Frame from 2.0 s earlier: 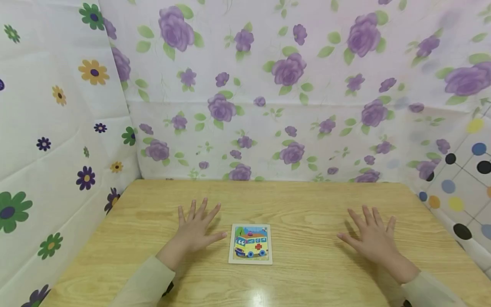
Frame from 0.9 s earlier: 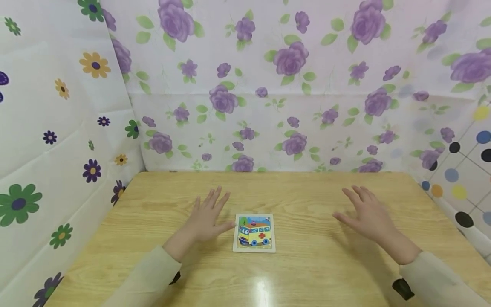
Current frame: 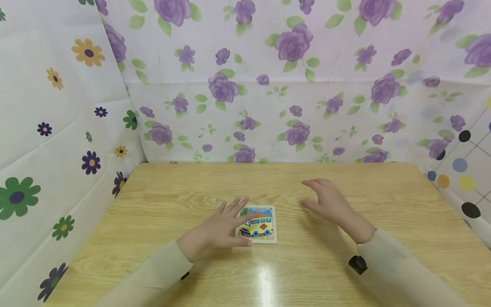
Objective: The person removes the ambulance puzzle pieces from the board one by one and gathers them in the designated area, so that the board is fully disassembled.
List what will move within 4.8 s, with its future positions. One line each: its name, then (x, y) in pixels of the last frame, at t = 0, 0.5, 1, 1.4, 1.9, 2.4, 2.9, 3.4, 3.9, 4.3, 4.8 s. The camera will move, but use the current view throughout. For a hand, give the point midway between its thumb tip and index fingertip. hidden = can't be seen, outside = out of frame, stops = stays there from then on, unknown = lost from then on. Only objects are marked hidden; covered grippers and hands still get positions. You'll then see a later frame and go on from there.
blue and orange corner puzzle piece: (267, 211) (267, 211) (267, 211) (267, 211) (267, 211) (267, 211) (267, 211) (268, 211) (268, 210) (268, 209) (277, 202)
right hand: (297, 191) (281, 196) (271, 205) (268, 206) (266, 205) (265, 203) (266, 200) (266, 204) (266, 203) (266, 202) (272, 195)

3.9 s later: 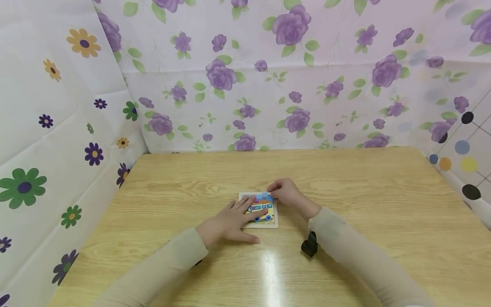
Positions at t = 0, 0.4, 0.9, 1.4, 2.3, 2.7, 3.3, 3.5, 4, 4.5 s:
blue and orange corner puzzle piece: (269, 198) (269, 197) (277, 190) (303, 187) (344, 195) (346, 198) stops
right hand: (266, 192) (266, 190) (272, 183) (298, 178) (338, 184) (342, 188) (341, 185) (338, 183) (316, 181) (292, 181)

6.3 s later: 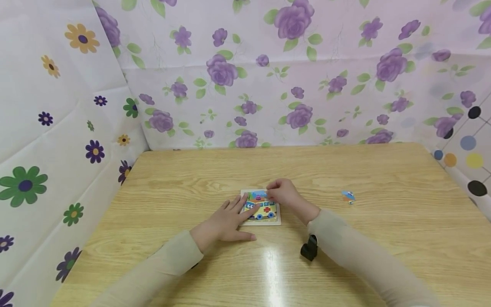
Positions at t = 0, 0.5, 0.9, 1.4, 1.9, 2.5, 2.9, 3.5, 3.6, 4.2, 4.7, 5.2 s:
blue puzzle piece with red siren: (260, 195) (259, 195) (260, 192) (268, 189) (289, 184) (313, 184) (325, 189) (331, 195) stops
right hand: (263, 189) (263, 189) (264, 187) (272, 184) (293, 180) (317, 181) (328, 186) (332, 190) (332, 190) (335, 189) (329, 182) (303, 181)

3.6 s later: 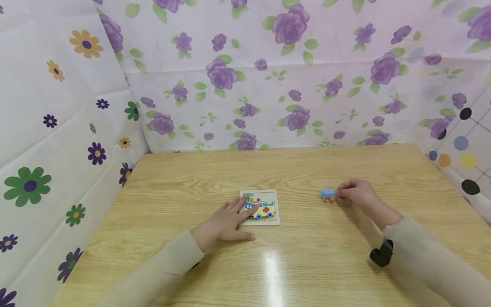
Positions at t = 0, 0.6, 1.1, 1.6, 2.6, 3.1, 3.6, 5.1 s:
right hand: (330, 190) (332, 189) (326, 182) (302, 181) (259, 182) (252, 185) (250, 184) (247, 188)

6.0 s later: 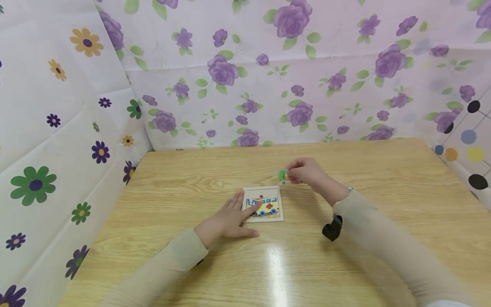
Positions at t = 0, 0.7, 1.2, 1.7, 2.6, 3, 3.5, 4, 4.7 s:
green tree puzzle piece: (283, 176) (311, 184) (312, 189) stops
right hand: (283, 170) (309, 180) (311, 185) (312, 184) (304, 182) (288, 188) (278, 196) (273, 198) (270, 196)

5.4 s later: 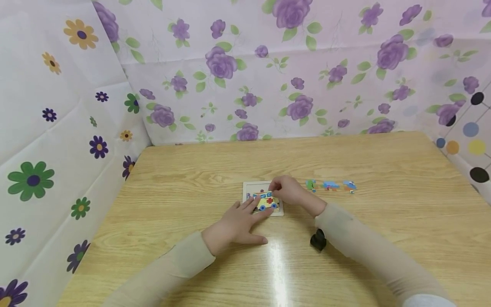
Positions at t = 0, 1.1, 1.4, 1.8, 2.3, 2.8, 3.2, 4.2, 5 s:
yellow puzzle piece with red cross: (273, 198) (274, 195) (286, 194) (307, 197) (327, 203) (347, 207) (356, 208) stops
right hand: (268, 192) (272, 188) (283, 186) (303, 190) (323, 195) (342, 196) (350, 198) stops

